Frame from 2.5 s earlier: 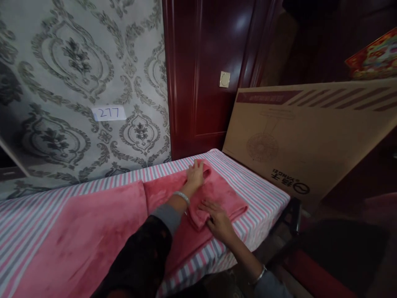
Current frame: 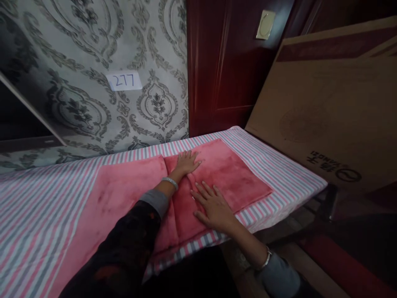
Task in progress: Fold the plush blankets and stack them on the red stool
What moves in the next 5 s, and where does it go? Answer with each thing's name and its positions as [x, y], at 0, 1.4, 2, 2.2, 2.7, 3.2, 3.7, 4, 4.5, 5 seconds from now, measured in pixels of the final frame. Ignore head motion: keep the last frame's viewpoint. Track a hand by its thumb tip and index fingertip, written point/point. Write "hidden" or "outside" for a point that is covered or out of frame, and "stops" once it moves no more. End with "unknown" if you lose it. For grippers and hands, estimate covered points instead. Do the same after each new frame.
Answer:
right hand: [194, 213]/[190, 193] [209, 211]/[196, 198] [190, 205]/[191, 185] [205, 173]/[204, 160] [217, 158]/[218, 151] [206, 151]/[209, 145] [215, 154]/[217, 146] [230, 182]/[230, 168] stops

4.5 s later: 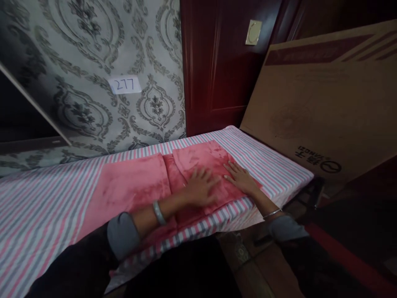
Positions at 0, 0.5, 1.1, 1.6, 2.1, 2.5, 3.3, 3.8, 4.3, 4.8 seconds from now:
left hand: [216, 196]/[216, 177] [209, 204]/[211, 191] [181, 227]/[173, 202] [183, 230]/[173, 201] [181, 230]/[173, 203] [180, 225]/[173, 201] [179, 231]/[180, 210] [165, 170]/[161, 160] [171, 170]/[166, 162] [175, 151]/[174, 147]
right hand: [224, 176]/[223, 165] [223, 175]/[222, 165] [190, 192]/[190, 177] [194, 192]/[193, 186] [191, 200]/[189, 191] [192, 202]/[189, 191] [191, 199]/[189, 192] [177, 185]/[178, 171] stops

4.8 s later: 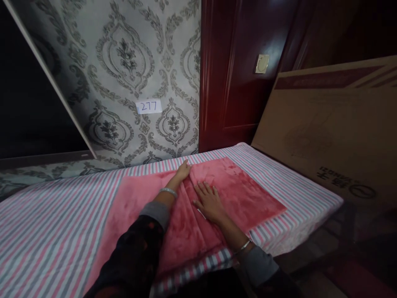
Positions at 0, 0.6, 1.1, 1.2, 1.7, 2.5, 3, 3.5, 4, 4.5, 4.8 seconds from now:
pink plush blanket: [189, 205] [189, 201] [187, 204] [190, 206] [189, 207] [189, 206] [187, 209] [153, 226] stops
left hand: [190, 166]/[189, 162] [191, 167]/[190, 161] [197, 173]/[197, 169] [197, 178]/[196, 172] [201, 227]/[198, 207] [220, 247]/[218, 224] [177, 206]/[185, 200] [106, 218]/[124, 215] [119, 203]/[119, 195] [123, 200]/[120, 196] [126, 198]/[132, 198]
right hand: [193, 200]/[193, 186] [193, 200]/[193, 185] [193, 198]/[193, 184] [193, 199]/[193, 185] [240, 187]/[237, 177] [272, 194]/[270, 194] [239, 169]/[243, 168] unknown

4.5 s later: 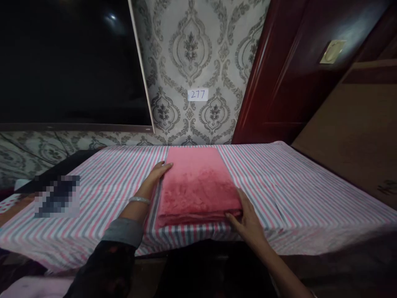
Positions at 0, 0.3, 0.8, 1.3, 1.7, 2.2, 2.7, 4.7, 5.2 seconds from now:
pink plush blanket: [197, 184] [198, 185] [197, 175] [210, 187] [210, 188] [207, 172] [207, 181] [201, 183] [204, 182]
left hand: [174, 163]/[169, 162] [176, 163]/[178, 164] [173, 146]/[173, 145] [173, 200]/[172, 196] [170, 182]/[168, 178] [168, 186]/[162, 181] [162, 205]/[156, 201] [173, 160]/[169, 155] [169, 183]/[164, 170]
right hand: [228, 209]/[237, 187] [231, 212]/[246, 188] [241, 173]/[236, 161] [248, 172]/[249, 173] [239, 178]/[240, 171] [234, 157]/[235, 150] [261, 199]/[254, 194] [229, 168]/[230, 160] [236, 186]/[239, 173]

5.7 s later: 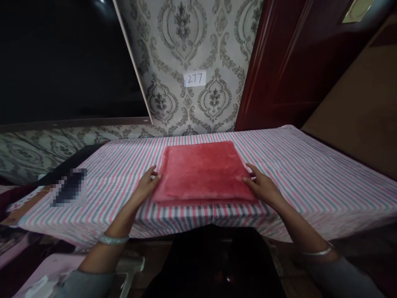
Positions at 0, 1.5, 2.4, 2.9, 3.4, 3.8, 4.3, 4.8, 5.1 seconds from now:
left hand: [161, 172]/[156, 164] [203, 176]/[200, 162] [202, 165]/[202, 159] [213, 156]/[214, 148] [220, 153]/[222, 145] [235, 155]/[234, 148] [236, 156]/[234, 147] [198, 158]/[199, 149] [194, 165]/[195, 156]
right hand: [241, 175]/[244, 161] [215, 150]/[216, 146] [206, 178]/[205, 164] [206, 190]/[203, 175] [221, 195]/[216, 180] [222, 191]/[220, 176] [228, 203]/[225, 187] [228, 203]/[226, 187] [232, 201]/[227, 186]

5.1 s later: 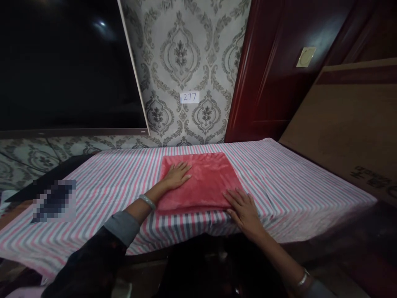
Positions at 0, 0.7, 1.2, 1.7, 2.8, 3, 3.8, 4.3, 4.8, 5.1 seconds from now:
left hand: [191, 174]/[191, 166] [202, 167]/[206, 162] [203, 167]/[205, 160] [179, 168]/[182, 161] [182, 170]/[177, 161] [181, 175]/[177, 166] [181, 162]/[180, 155] [184, 164]/[180, 158] [184, 163]/[181, 158] [185, 161]/[180, 155]
right hand: [228, 207]/[223, 192] [196, 205]/[186, 193] [205, 230]/[193, 208] [172, 203]/[164, 190] [212, 159]/[212, 152] [211, 167]/[212, 160] [201, 158]/[199, 153] [193, 164]/[193, 158] [221, 160]/[220, 155] [217, 165]/[218, 157]

